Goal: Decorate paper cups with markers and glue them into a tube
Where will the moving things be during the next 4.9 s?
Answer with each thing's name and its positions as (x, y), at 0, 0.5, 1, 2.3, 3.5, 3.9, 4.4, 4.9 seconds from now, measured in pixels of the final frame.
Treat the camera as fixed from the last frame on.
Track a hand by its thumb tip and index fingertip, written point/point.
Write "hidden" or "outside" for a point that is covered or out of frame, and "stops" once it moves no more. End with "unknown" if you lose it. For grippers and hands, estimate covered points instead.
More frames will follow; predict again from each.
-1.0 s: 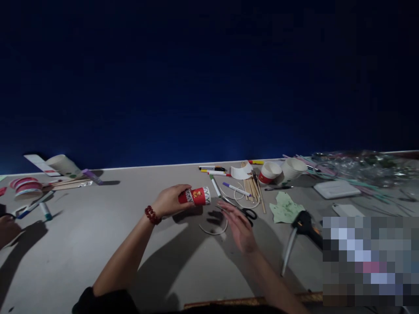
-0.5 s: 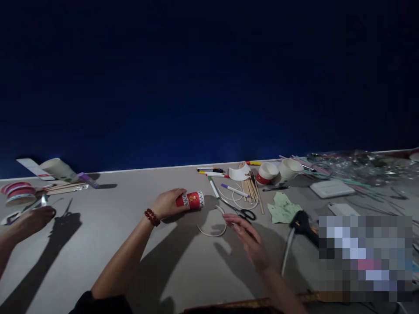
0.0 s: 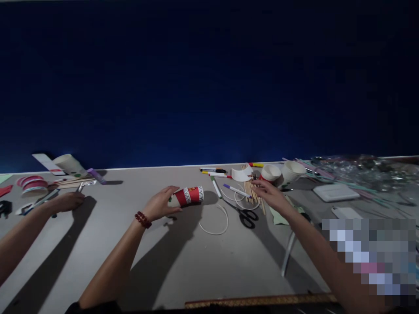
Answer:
white cut piece of paper cup: (242, 174) (242, 174) (254, 172) (216, 217) (219, 223) (206, 213) (213, 247) (214, 252)
left hand: (180, 208)/(181, 189) (173, 207)/(173, 191) (183, 208)/(184, 214) (203, 213)/(211, 232) (211, 223)/(209, 224) (199, 214)/(196, 209) (201, 242)/(206, 236) (199, 246)/(204, 233)
right hand: (251, 188)/(248, 184) (247, 182)/(243, 180) (260, 188)/(255, 181) (227, 221)/(226, 217) unknown

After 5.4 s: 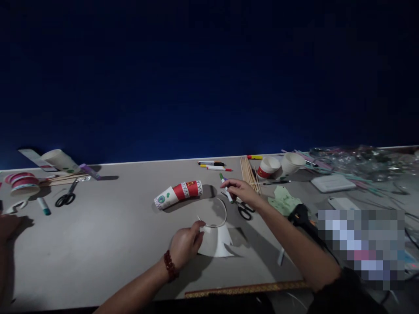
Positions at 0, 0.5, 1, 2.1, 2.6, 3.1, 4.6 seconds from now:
white marker with green cap: (226, 188) (235, 212) (229, 229) (219, 170) stops
white marker with purple end: (236, 183) (236, 183) (236, 183) (234, 186) (233, 235) (290, 218) (253, 233)
purple marker cap: (226, 179) (226, 179) (226, 179) (225, 182) (215, 234) (213, 228) (216, 182)
left hand: (201, 233)/(204, 226) (201, 226)/(203, 220) (214, 240)/(212, 231) (200, 223)/(205, 218) (216, 235)/(210, 239) (210, 229)/(208, 247) (206, 261)/(211, 245)
right hand: (227, 189)/(221, 188) (230, 211)/(231, 214) unknown

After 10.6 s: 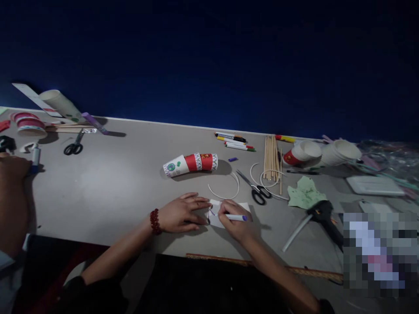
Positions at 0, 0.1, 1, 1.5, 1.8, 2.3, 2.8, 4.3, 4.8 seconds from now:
white marker with purple end: (234, 217) (234, 217) (238, 217) (239, 217) (240, 218) (242, 218) (244, 218) (252, 219) (240, 225)
right hand: (222, 212)/(223, 218) (222, 212)/(224, 219) (225, 210)/(224, 217) (225, 212)/(227, 219) (226, 212)/(228, 219) (227, 213)/(232, 221) (229, 212)/(233, 221) (230, 214)/(233, 222) (227, 221)/(227, 226)

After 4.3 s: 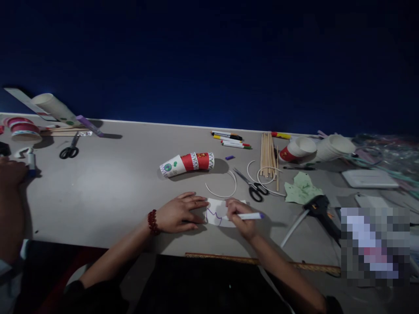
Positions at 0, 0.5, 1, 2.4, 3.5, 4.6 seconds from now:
white marker with purple end: (249, 216) (237, 223) (232, 224) (234, 225) (232, 223) (237, 225)
right hand: (227, 213)/(230, 220) (225, 219)/(225, 224) (220, 220)/(220, 223) (223, 221)/(223, 226) (220, 218)/(220, 222) (226, 219)/(226, 224)

